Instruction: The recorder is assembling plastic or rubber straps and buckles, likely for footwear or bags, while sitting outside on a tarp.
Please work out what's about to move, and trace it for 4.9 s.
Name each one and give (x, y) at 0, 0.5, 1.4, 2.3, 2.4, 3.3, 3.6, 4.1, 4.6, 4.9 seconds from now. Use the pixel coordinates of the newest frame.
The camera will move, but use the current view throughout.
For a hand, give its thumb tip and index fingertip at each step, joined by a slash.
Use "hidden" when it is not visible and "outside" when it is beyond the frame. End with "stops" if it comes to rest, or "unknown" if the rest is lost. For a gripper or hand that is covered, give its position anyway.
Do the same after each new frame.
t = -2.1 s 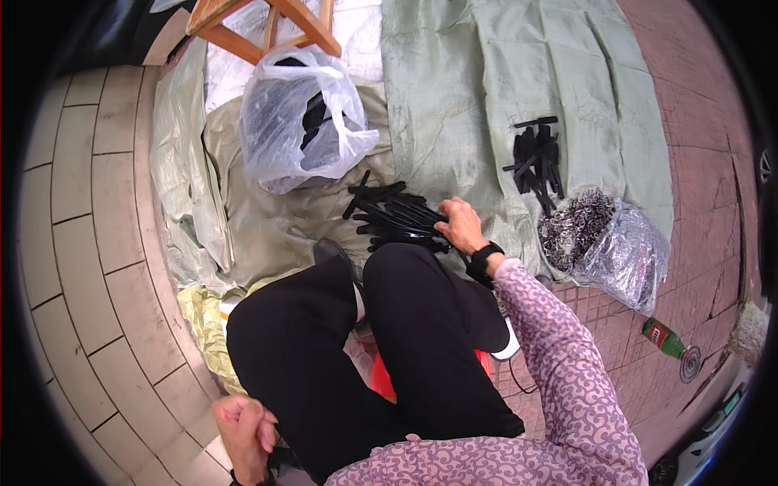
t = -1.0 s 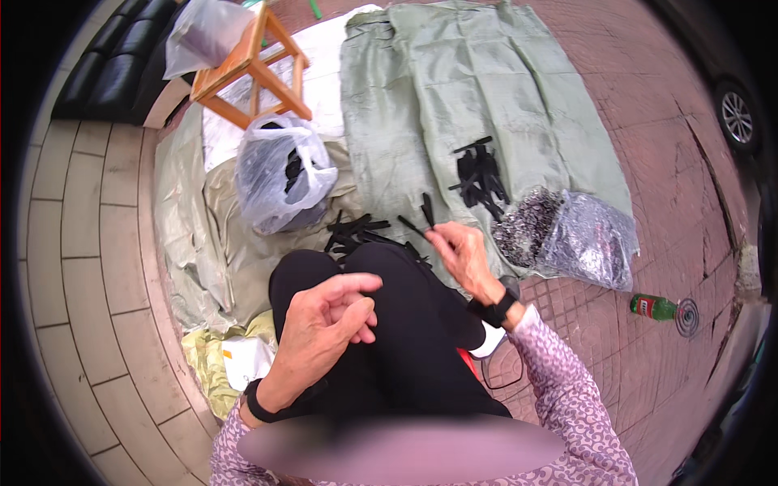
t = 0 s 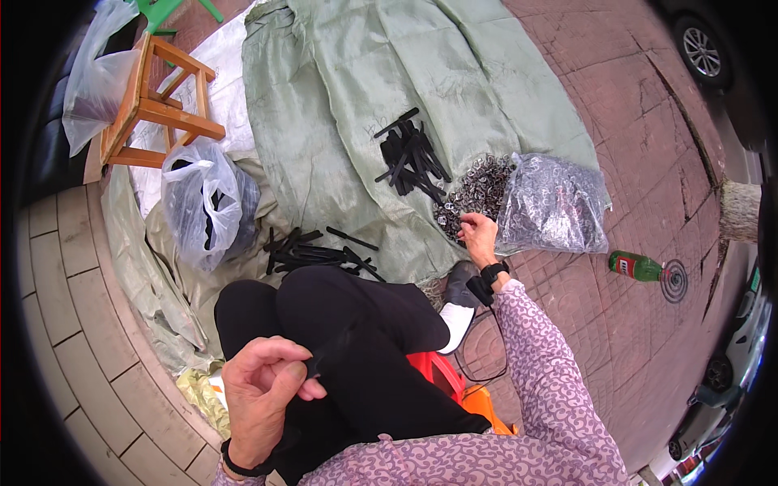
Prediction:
black strap: (331, 352) (362, 375) (345, 453) (343, 444) (342, 449) (351, 465) (354, 458) (373, 454) (354, 469) (351, 458)
small metal buckle: hidden (482, 258) (320, 460) (314, 434) (310, 441) (336, 460) (340, 466) (328, 460) (341, 456) (345, 455)
left hand: (301, 362)/(306, 352) (343, 391)/(357, 384) (316, 464)/(321, 455) (309, 439)/(309, 427) (308, 442)/(299, 434) (336, 467)/(328, 461) (342, 470)/(330, 466) (325, 465)/(326, 457) (325, 453)/(344, 457) (327, 445)/(346, 441)
right hand: (463, 223)/(461, 216) (485, 253)/(482, 251) (335, 452)/(325, 441) (344, 446)/(336, 435) (345, 449)/(334, 440) (353, 473)/(344, 457) (356, 466)/(350, 454) (374, 455)/(363, 443) (361, 471)/(346, 456) (362, 465)/(339, 454)

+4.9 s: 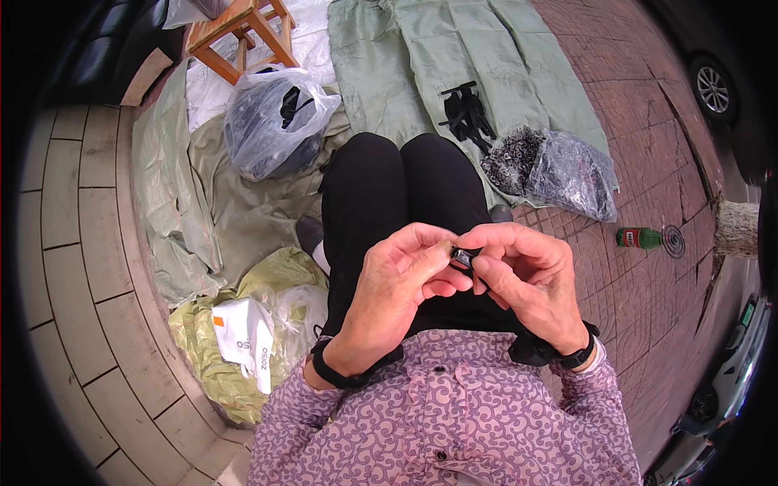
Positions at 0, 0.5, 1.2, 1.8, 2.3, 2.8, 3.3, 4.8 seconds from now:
black strap: (467, 260) (465, 261) (453, 338) (454, 380) (454, 386) (467, 357) (442, 298) (476, 298)
small metal buckle: (461, 256) (467, 262) (441, 337) (449, 381) (446, 385) (449, 361) (458, 292) (474, 277)
left hand: (442, 247)/(458, 247) (455, 270)/(460, 243) (433, 336)/(421, 338) (449, 388)/(434, 389) (444, 393)/(425, 400) (442, 371)/(437, 374) (449, 302)/(458, 280) (465, 241)/(459, 261)
right hand: (479, 266)/(463, 241) (478, 268)/(469, 244) (459, 344)/(462, 332) (457, 388)/(469, 377) (460, 395)/(473, 384) (460, 369)/(468, 354) (462, 305)/(454, 281) (478, 286)/(480, 266)

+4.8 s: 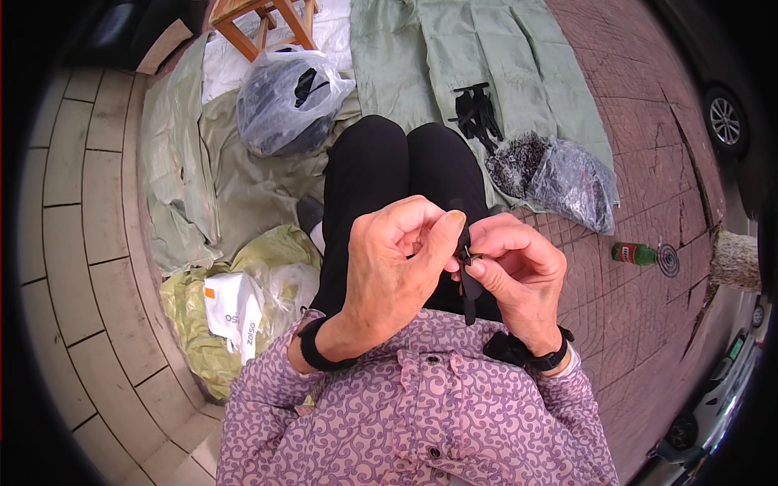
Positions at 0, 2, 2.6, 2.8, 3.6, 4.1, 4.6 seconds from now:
black strap: (467, 277) (474, 273) (464, 284) (461, 286) (458, 276) (440, 261) (437, 262)
small metal buckle: (467, 256) (466, 247) (453, 256) (450, 253) (442, 244) (429, 233) (418, 226)
left hand: (461, 219)/(453, 239) (452, 226)/(439, 236) (447, 250)/(432, 256) (441, 249)/(428, 255) (441, 250)/(425, 246) (430, 242)/(417, 239) (414, 232)/(403, 227)
right hand: (469, 267)/(474, 247) (475, 263)/(481, 248) (460, 265)/(463, 251) (457, 264)/(460, 250) (446, 251)/(446, 238) (441, 243)/(442, 232) (426, 236)/(422, 220)

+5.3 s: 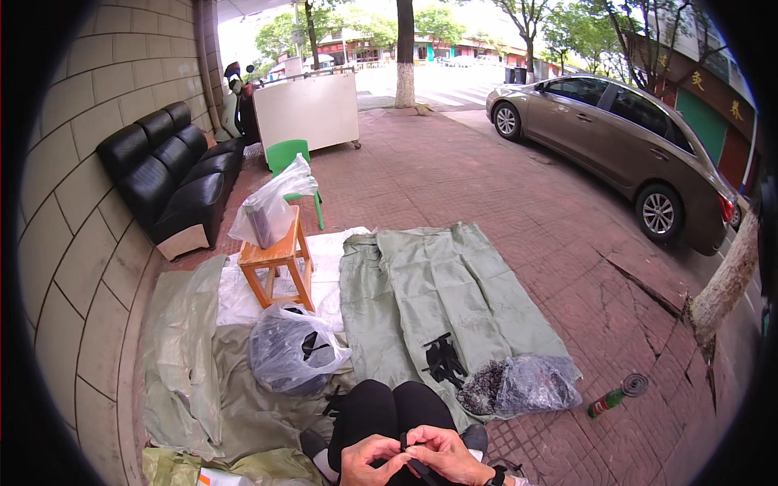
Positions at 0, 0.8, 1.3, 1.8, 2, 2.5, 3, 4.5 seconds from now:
black strap: (416, 465) (407, 481) (415, 467) (409, 458) (409, 459) (416, 458) (423, 463) outside
small metal buckle: (405, 448) (408, 464) (417, 450) (414, 452) (414, 457) (416, 456) (426, 466) (439, 482)
left hand: (406, 454)/(398, 449) (403, 460)/(400, 458) (412, 451)/(410, 444) (408, 452)/(409, 444) (409, 457)/(412, 449) (423, 473)/(426, 448) (404, 462)/(403, 461) outside
right hand: (412, 448)/(412, 449) (411, 467)/(416, 462) (424, 450)/(424, 446) (417, 461)/(407, 454) (418, 466)/(416, 463) (432, 465)/(424, 455) (435, 469)/(435, 467) (447, 476)/(447, 478)

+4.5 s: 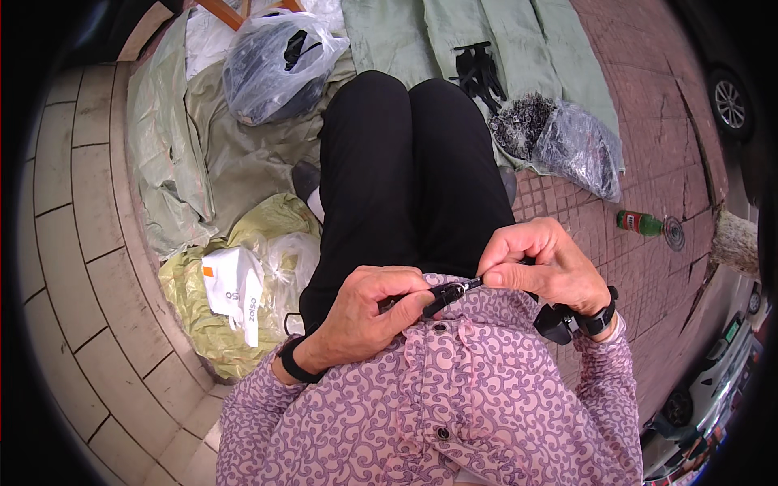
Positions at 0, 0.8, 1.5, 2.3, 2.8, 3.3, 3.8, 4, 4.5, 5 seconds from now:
black strap: (442, 296) (442, 156) (468, 178) (447, 176) (470, 192) (477, 218) (460, 226) (464, 236) (458, 246) (455, 226)
small metal buckle: (472, 283) (450, 182) (471, 208) (467, 207) (472, 219) (473, 231) (473, 252) (475, 258) (457, 248) (459, 230)
left hand: (430, 300)/(430, 305) (461, 195)/(469, 189) (460, 213)/(463, 205) (457, 217)/(458, 210) (470, 232)/(467, 219) (465, 251)/(460, 242) (467, 261)/(462, 246) (468, 264)/(463, 252) (452, 257)/(449, 250) (457, 247)/(453, 210)
right hand: (487, 278)/(485, 279) (482, 205)/(483, 195) (495, 206)/(492, 205) (482, 196)/(487, 198) (483, 179)/(466, 186) (478, 206)/(471, 198) (484, 237)/(478, 232) (480, 243)/(478, 244) (469, 222)/(469, 226) (470, 213)/(476, 198)

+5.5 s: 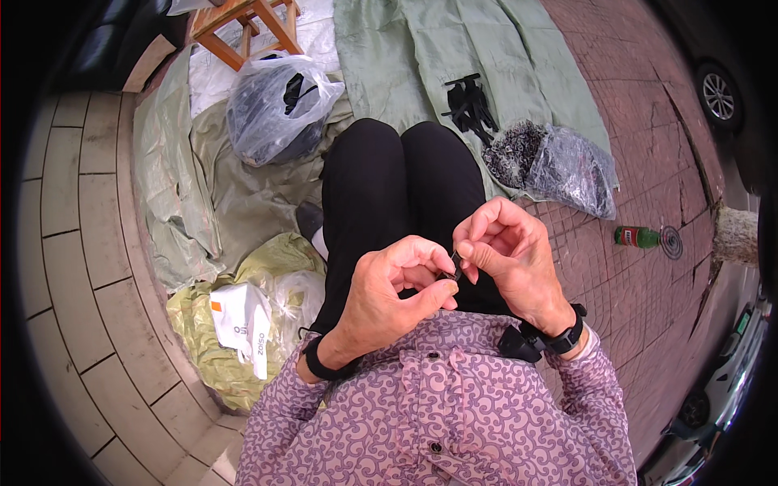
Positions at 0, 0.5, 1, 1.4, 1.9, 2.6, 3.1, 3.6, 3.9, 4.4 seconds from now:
black strap: (452, 267) (463, 244) (481, 298) (493, 306) (500, 167) hidden hidden hidden hidden hidden
small metal buckle: (453, 272) (455, 257) (460, 300) (468, 310) hidden hidden hidden hidden hidden hidden
black strap: hidden hidden hidden hidden hidden (401, 157) (437, 140) (498, 204) (497, 222) (451, 214)
left hand: (450, 288)/(446, 269) (444, 269)/(438, 219) (446, 306)/(441, 321) (452, 311)/(451, 323) (372, 230)/(380, 239) (283, 267)/(297, 287) (383, 171)/(393, 176) (474, 184)/(491, 187) (481, 222)/(497, 210) (453, 195)/(460, 199)
right hand: (461, 246)/(474, 237) (466, 260)/(460, 224) (461, 313)/(457, 299) (476, 318)/(481, 307) (511, 158)/(515, 160) (409, 163)/(410, 155) (451, 146)/(447, 129) (515, 223)/(508, 184) (509, 241)/(505, 215) (510, 185)/(509, 184)

